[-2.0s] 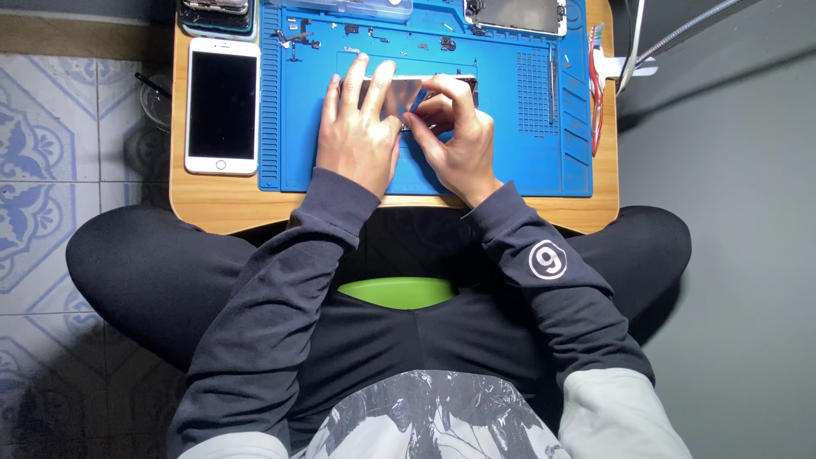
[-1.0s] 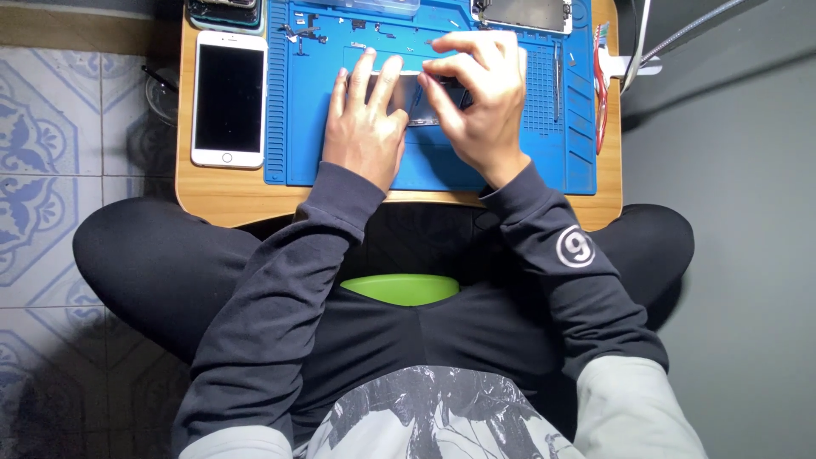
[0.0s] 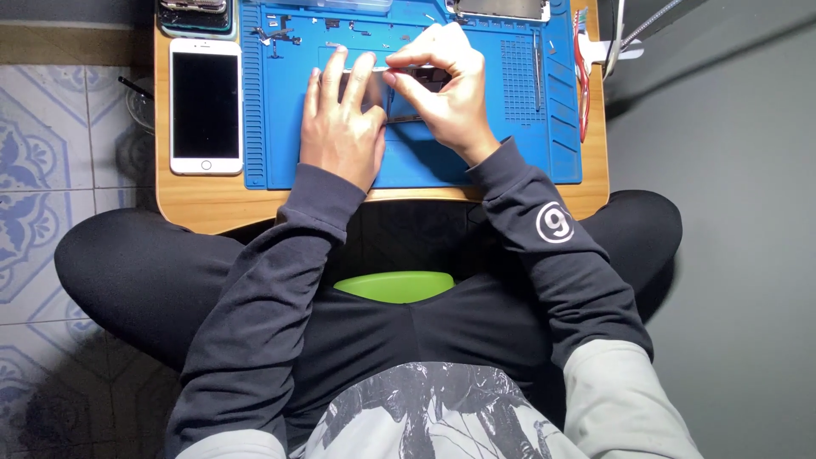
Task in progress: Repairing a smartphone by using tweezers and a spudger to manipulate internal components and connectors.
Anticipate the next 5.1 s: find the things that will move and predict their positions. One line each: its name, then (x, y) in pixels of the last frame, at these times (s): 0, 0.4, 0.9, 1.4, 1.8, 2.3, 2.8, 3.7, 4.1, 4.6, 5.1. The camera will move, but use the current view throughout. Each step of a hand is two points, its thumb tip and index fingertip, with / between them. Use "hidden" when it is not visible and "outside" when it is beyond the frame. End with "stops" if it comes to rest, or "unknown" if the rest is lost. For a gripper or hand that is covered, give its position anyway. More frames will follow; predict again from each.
right hand: (387, 77)/(390, 67) (387, 84)/(389, 70) (383, 82)/(388, 72) (386, 84)/(391, 71) (387, 89)/(394, 77) (385, 96)/(390, 81) (392, 91)/(396, 79) (388, 99)/(397, 89) (394, 99)/(401, 89) (392, 97)/(403, 89) (382, 96)/(395, 82)

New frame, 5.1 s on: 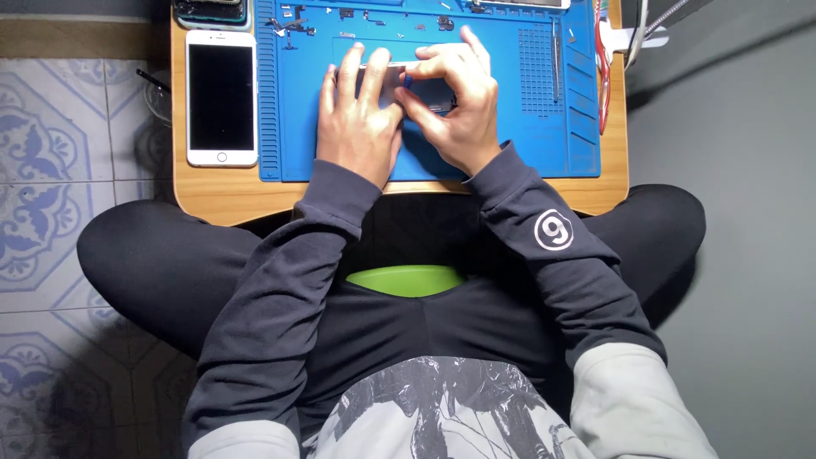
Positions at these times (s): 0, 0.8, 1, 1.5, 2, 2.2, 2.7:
open silver phone housing: (400, 88) (416, 93) (414, 91) (415, 94) (415, 99) stops
blue plastic pry tool: (404, 80) (431, 135) (427, 143) (420, 138) (417, 137) (415, 136) (437, 132)
left hand: (398, 121)/(394, 107) (382, 117)/(396, 97) (383, 117)/(396, 97) (375, 114)/(399, 82) (380, 103)/(406, 79) (381, 100)/(405, 80) (368, 89)/(394, 67)
right hand: (399, 95)/(411, 80) (428, 135)/(414, 117) (422, 141)/(408, 119) (419, 143)/(411, 116) (417, 146)/(409, 118) (416, 147)/(408, 119) (422, 136)/(416, 119)

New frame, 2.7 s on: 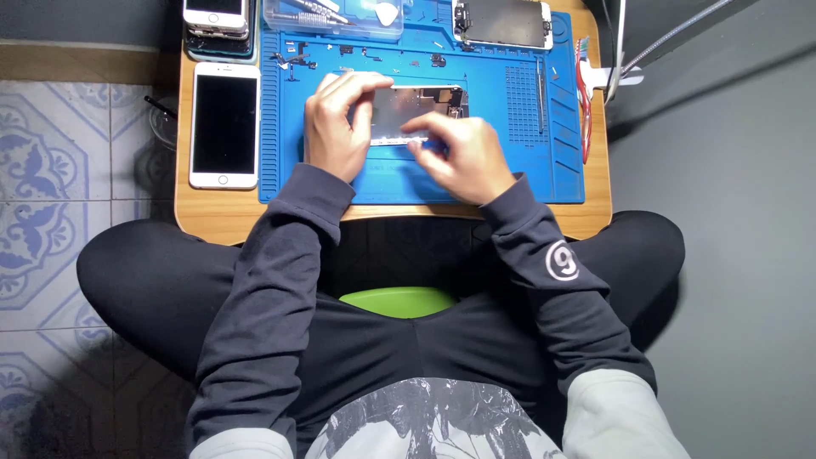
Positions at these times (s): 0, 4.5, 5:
left hand: (364, 104)/(389, 83) (399, 153)/(402, 129) (398, 152)/(400, 128)

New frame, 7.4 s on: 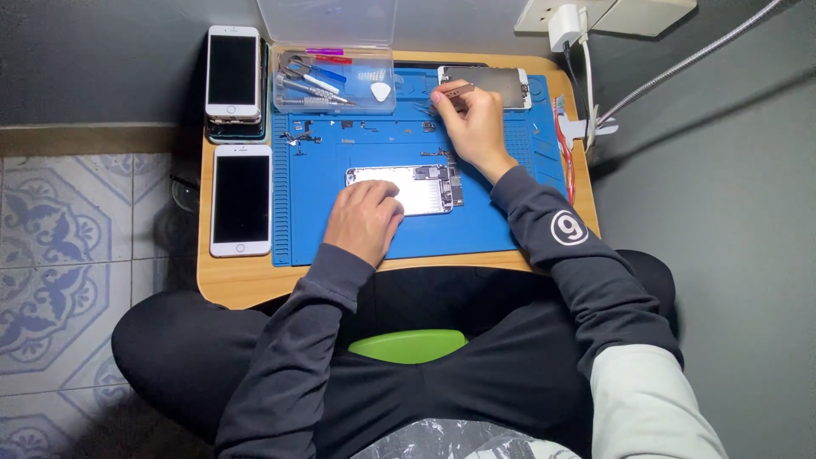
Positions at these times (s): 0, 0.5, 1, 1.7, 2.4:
metal tweezers: (453, 93) (451, 98) (465, 102) (456, 195) (455, 182)
left hand: (397, 214)/(395, 211) (397, 215)/(395, 213) (400, 217)/(397, 216) (401, 195)/(403, 196) outside
right hand: (437, 97)/(433, 97) (436, 100)/(435, 99) (448, 105)/(444, 105) (442, 194)/(439, 191) (440, 184)/(441, 177)

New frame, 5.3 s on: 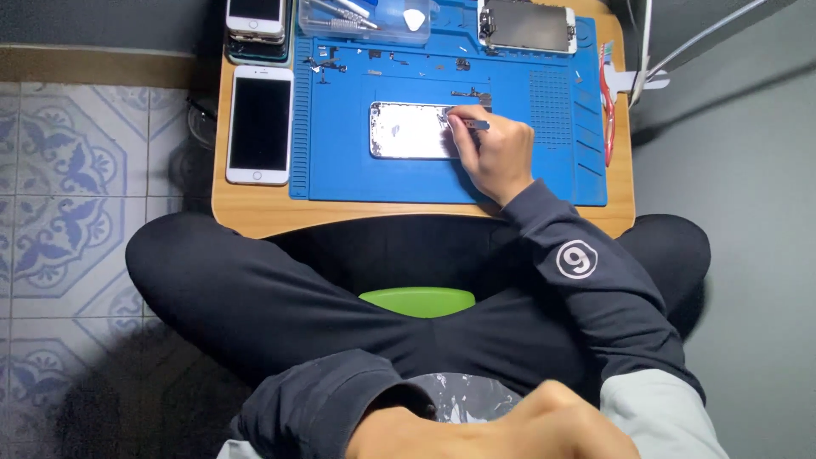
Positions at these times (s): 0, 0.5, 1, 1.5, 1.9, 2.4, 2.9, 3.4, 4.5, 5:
metal tweezers: (467, 122) (466, 127) (465, 122) (464, 123) (464, 122) (461, 124) (471, 158) (460, 176) (474, 161) (465, 167)
left hand: outside (390, 93)/(388, 95) (379, 106)/(366, 128) (381, 108)/(375, 112) (388, 116)/(375, 122) (392, 121)/(383, 113) (403, 150)/(397, 105) (395, 152)/(401, 101) (401, 137)/(402, 138) (400, 137)/(397, 137)
right hand: (454, 119)/(450, 117) (453, 121)/(450, 114) (452, 117)/(451, 118) (452, 117)/(451, 117) (452, 116)/(450, 116) (449, 121)/(446, 112) (452, 161)/(447, 151) (447, 178)/(443, 168) (453, 166)/(454, 159) (446, 169)/(448, 164)

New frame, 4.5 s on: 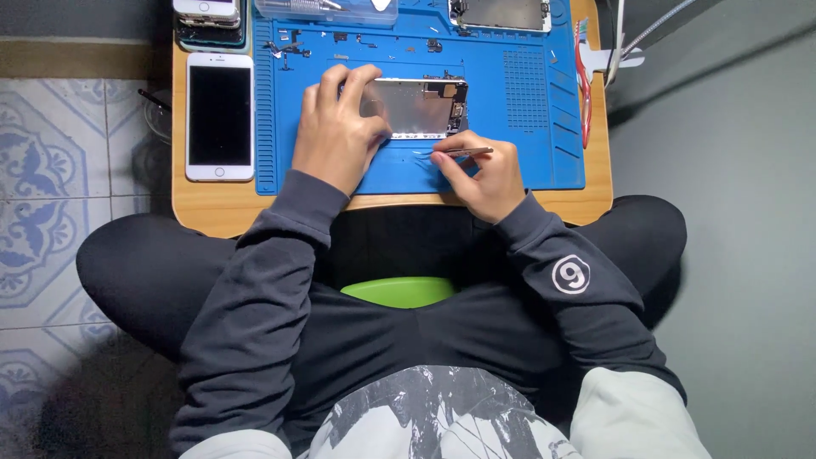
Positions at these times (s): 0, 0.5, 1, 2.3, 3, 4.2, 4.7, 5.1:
metal tweezers: (456, 153) (448, 159) (448, 160) (432, 150) (431, 148) (558, 100) (541, 94) (557, 74)
right hand: (436, 159)/(436, 151) (428, 163)/(430, 157) (428, 163)/(428, 158) (414, 151)/(414, 147) (414, 150)/(416, 145) (541, 93)/(544, 74) (541, 100)/(543, 89) (556, 80)/(559, 69)

